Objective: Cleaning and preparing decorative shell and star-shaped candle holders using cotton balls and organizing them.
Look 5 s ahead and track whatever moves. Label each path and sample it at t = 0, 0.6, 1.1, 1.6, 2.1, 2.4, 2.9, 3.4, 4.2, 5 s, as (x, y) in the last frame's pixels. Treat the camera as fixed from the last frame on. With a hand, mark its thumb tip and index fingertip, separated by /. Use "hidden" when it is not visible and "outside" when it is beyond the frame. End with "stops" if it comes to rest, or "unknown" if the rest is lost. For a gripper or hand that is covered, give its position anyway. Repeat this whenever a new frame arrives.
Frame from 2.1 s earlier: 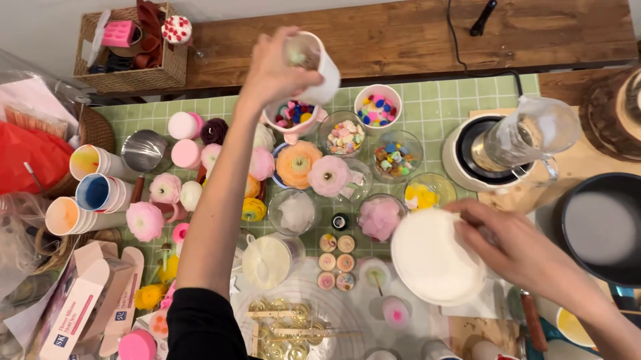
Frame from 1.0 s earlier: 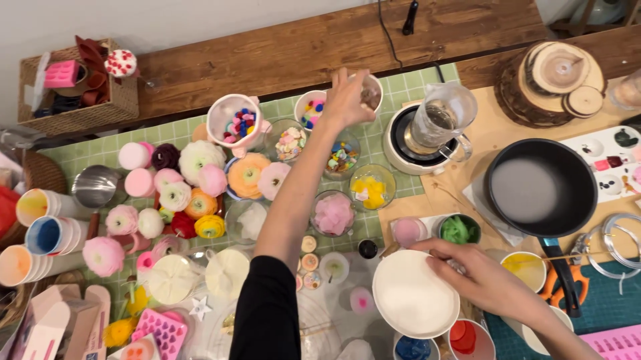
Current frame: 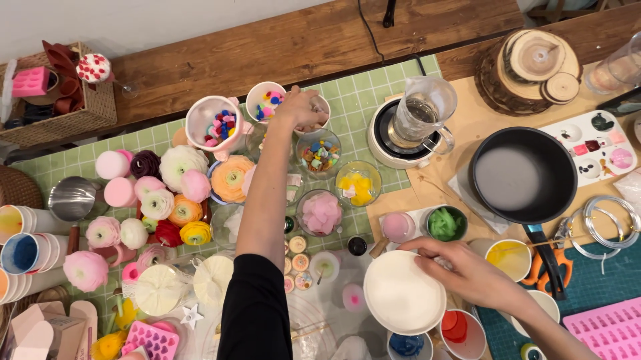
white paper cup: (311, 112) (293, 141) hidden hidden hidden hidden hidden hidden hidden hidden
round white lid: (404, 292) (372, 306) outside outside outside outside outside outside outside outside
left hand: (325, 123)/(316, 92) (333, 266)/(335, 237) outside outside outside outside outside outside outside outside
right hand: (417, 262)/(401, 252) (395, 312)/(387, 290) outside outside outside outside outside outside outside outside

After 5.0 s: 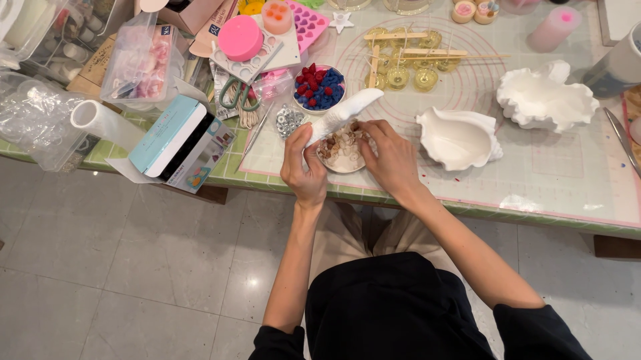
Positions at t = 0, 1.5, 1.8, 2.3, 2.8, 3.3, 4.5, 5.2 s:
white star-shaped dish: (343, 112) (440, 131) (557, 122) outside outside outside outside outside
crumpled white tissue: hidden (456, 116) (545, 154) outside (614, 226) outside outside outside
left hand: (310, 140)/(307, 128) (407, 153)/(409, 143) (514, 155)/(514, 145) (605, 188)/(602, 176) (608, 193)/(607, 180) (621, 197)/(619, 182) (604, 212)/(606, 199) (595, 202)/(595, 196)
right hand: (361, 141)/(362, 123) (452, 135)/(449, 122) (555, 161)/(557, 142) outside (636, 217)/outside outside outside outside

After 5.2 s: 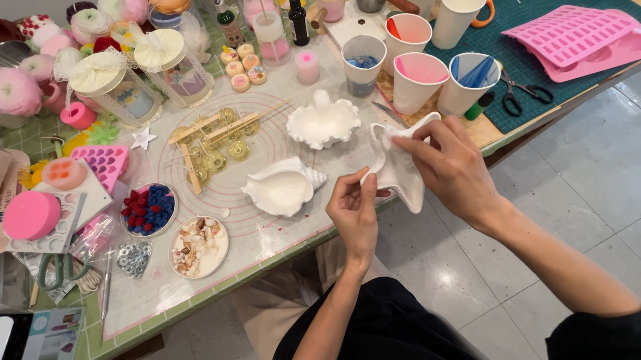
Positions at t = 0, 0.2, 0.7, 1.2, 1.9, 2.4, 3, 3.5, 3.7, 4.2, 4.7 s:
white star-shaped dish: (401, 160) (398, 161) (385, 152) (375, 150) (378, 142) (386, 151) (407, 170) (391, 152) (390, 153) (390, 153) (387, 164)
crumpled white tissue: (394, 141) (394, 151) (421, 140) (396, 163) (371, 163) (398, 190) (446, 193) (454, 128) (447, 122) (454, 135) (454, 135)
white conch-shaped dish: (282, 187) (282, 187) (282, 187) (282, 187) (282, 187) (282, 187) (282, 187) (282, 187) (282, 187) (282, 187) (299, 196)
left hand: (369, 177)/(371, 172) (370, 178)/(373, 174) (358, 174)/(355, 170) (355, 176)/(349, 169) (350, 178)/(342, 169) (357, 179)/(351, 171) (376, 177)/(376, 178) (364, 156)/(357, 146) (369, 167)/(359, 152) (386, 191)/(375, 191) (310, 234)/(272, 164)
right hand: (415, 158)/(395, 139) (393, 163)/(381, 138) (440, 154)/(424, 140) (414, 174)/(387, 160) (398, 184)/(381, 165) (408, 204)/(397, 195) (449, 204)/(443, 195) (459, 145)/(459, 132) (455, 139)/(453, 125) (411, 173)/(418, 130) (398, 195)/(394, 133)

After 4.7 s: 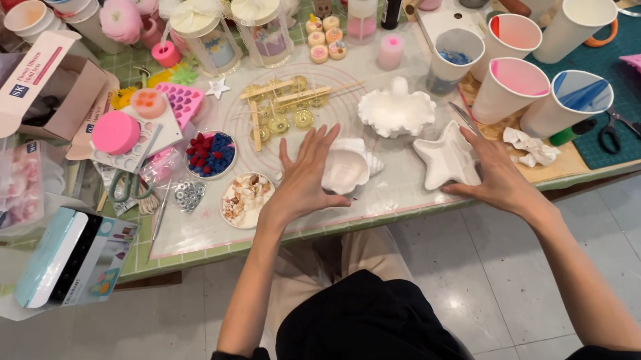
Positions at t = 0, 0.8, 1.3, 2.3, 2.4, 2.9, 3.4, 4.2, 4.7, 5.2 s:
white star-shaped dish: (447, 158) (443, 159) (421, 160) stops
white conch-shaped dish: (346, 166) (338, 151) (317, 145) stops
left hand: (349, 204)/(334, 126) (348, 185)/(322, 126) (174, 233)/(167, 219) outside outside outside outside outside outside outside
right hand: (447, 192)/(465, 127) (440, 189)/(464, 134) (448, 161)/(450, 133) outside outside outside outside outside outside outside

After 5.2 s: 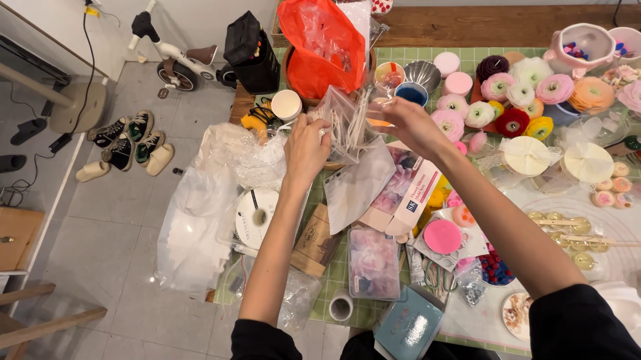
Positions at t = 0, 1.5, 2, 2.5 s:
clear plastic bag of wicks: (340, 124) (608, 184) hidden hidden
bunch of white candle wicks: (361, 112) outside outside outside
left hand: (327, 136)/(327, 126) outside outside outside
right hand: (387, 106)/(385, 111) outside/(637, 345) outside outside

